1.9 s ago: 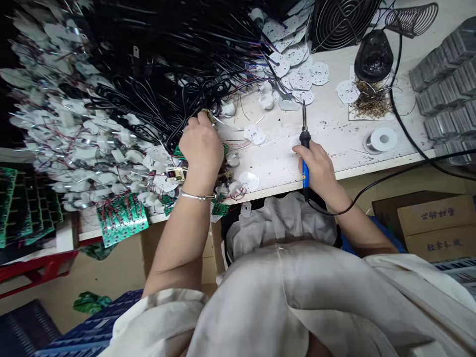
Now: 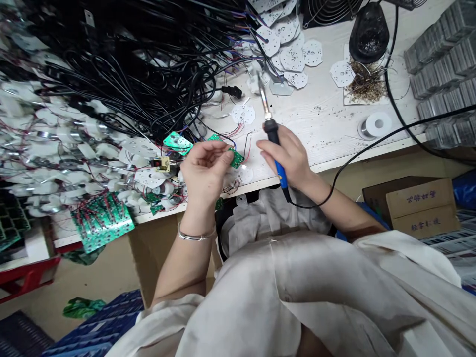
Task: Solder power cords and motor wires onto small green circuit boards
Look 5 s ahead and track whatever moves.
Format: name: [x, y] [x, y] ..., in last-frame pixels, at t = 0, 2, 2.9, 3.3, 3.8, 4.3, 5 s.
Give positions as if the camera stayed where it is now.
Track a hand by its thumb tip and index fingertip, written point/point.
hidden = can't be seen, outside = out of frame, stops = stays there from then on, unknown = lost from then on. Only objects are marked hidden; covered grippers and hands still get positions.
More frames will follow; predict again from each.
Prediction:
blue-handled soldering iron: [274, 143] hidden [372, 135] [324, 158] [315, 159] stops
left hand: [232, 153]/[224, 146] [278, 142]/[279, 142] [275, 139]/[276, 141] [271, 142]/[273, 146] stops

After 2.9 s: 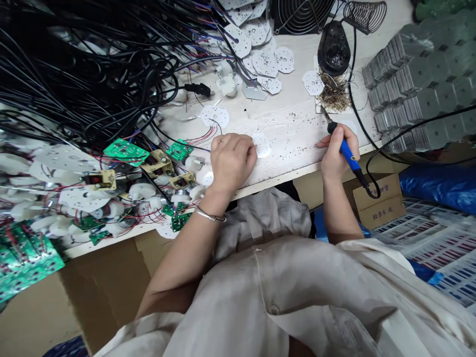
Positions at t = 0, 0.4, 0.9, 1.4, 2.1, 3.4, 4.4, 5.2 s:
blue-handled soldering iron: [341, 143] [301, 166] [293, 167] [293, 167] [295, 168] [271, 155] [273, 155] [300, 166]
left hand: [251, 145]/[252, 148] [247, 149]/[250, 153] [244, 148]/[248, 153] [245, 149]/[248, 154] [245, 150]/[248, 154] [234, 136]/[236, 135] [241, 148]/[241, 153] [244, 149]/[246, 155]
right hand: [341, 128]/[336, 124] [296, 155]/[288, 154] [282, 159]/[276, 158] [282, 158]/[275, 158] [285, 160]/[279, 159] [264, 160]/[258, 144] [265, 160]/[259, 146] [293, 156]/[285, 156]

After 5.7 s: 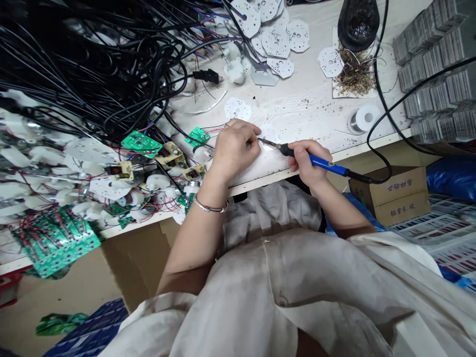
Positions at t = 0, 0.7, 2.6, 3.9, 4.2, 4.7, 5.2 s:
blue-handled soldering iron: [306, 157] [306, 158] [288, 147] [315, 160] stops
right hand: [296, 146]/[288, 149] [298, 148]/[290, 150] [278, 152]/[275, 134] [308, 150]/[299, 150] [304, 148]/[294, 151] stops

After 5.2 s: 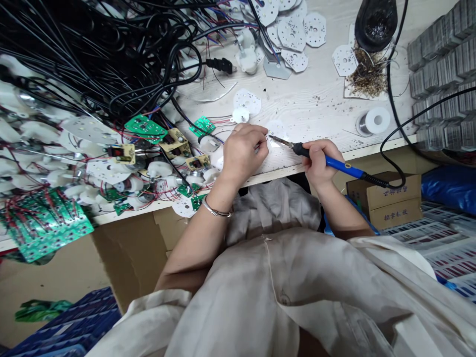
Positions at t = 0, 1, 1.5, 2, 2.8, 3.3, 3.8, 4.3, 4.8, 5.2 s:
blue-handled soldering iron: [321, 157] [297, 140] [291, 142] [290, 143] [291, 142] [290, 143] [295, 140] [320, 146] [370, 134] [367, 131]
small white motor with wires: [241, 116] [241, 116] [241, 116] [248, 126] [235, 114] [225, 106] hidden hidden hidden hidden
left hand: [261, 142]/[264, 146] [264, 143]/[267, 145] [222, 127]/[221, 130] [222, 117]/[220, 121] [243, 131]/[253, 121] [237, 112]/[231, 104] [263, 109]/[264, 111] [267, 113]/[267, 118] [272, 132]/[267, 137] [272, 136]/[273, 142]
right hand: [314, 144]/[302, 147] [287, 150]/[286, 128] [284, 149]/[278, 128] [283, 148]/[278, 128] [283, 147]/[278, 129] [282, 147]/[277, 128] [286, 144]/[283, 124] [312, 145]/[314, 129] [371, 115]/[364, 113] [365, 117]/[361, 110]

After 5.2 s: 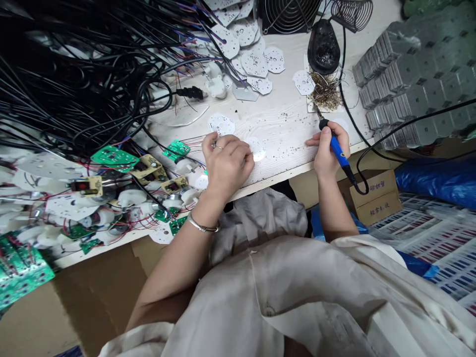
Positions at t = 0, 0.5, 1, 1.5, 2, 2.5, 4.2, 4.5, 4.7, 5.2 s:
blue-handled soldering iron: [332, 140] [321, 166] [298, 170] [295, 169] [307, 167] [359, 124] [369, 46] stops
bundle of black power cords: [82, 101] [82, 101] [82, 101] [82, 101] [82, 101] [82, 101] [82, 101] [82, 101] [64, 91] [26, 54]
left hand: [249, 153]/[251, 158] [248, 154]/[249, 159] [243, 155]/[246, 161] [243, 155]/[245, 161] [243, 155]/[245, 161] [244, 154]/[248, 156] [3, 138]/[27, 164] unknown
right hand: [327, 128]/[324, 122] [316, 150]/[306, 152] [291, 159]/[283, 163] [287, 157]/[278, 162] [300, 154]/[290, 158] [351, 107]/[352, 92] [139, 103]/[166, 121] [109, 91]/[153, 112] [108, 103]/[143, 115] [23, 80]/[76, 100]

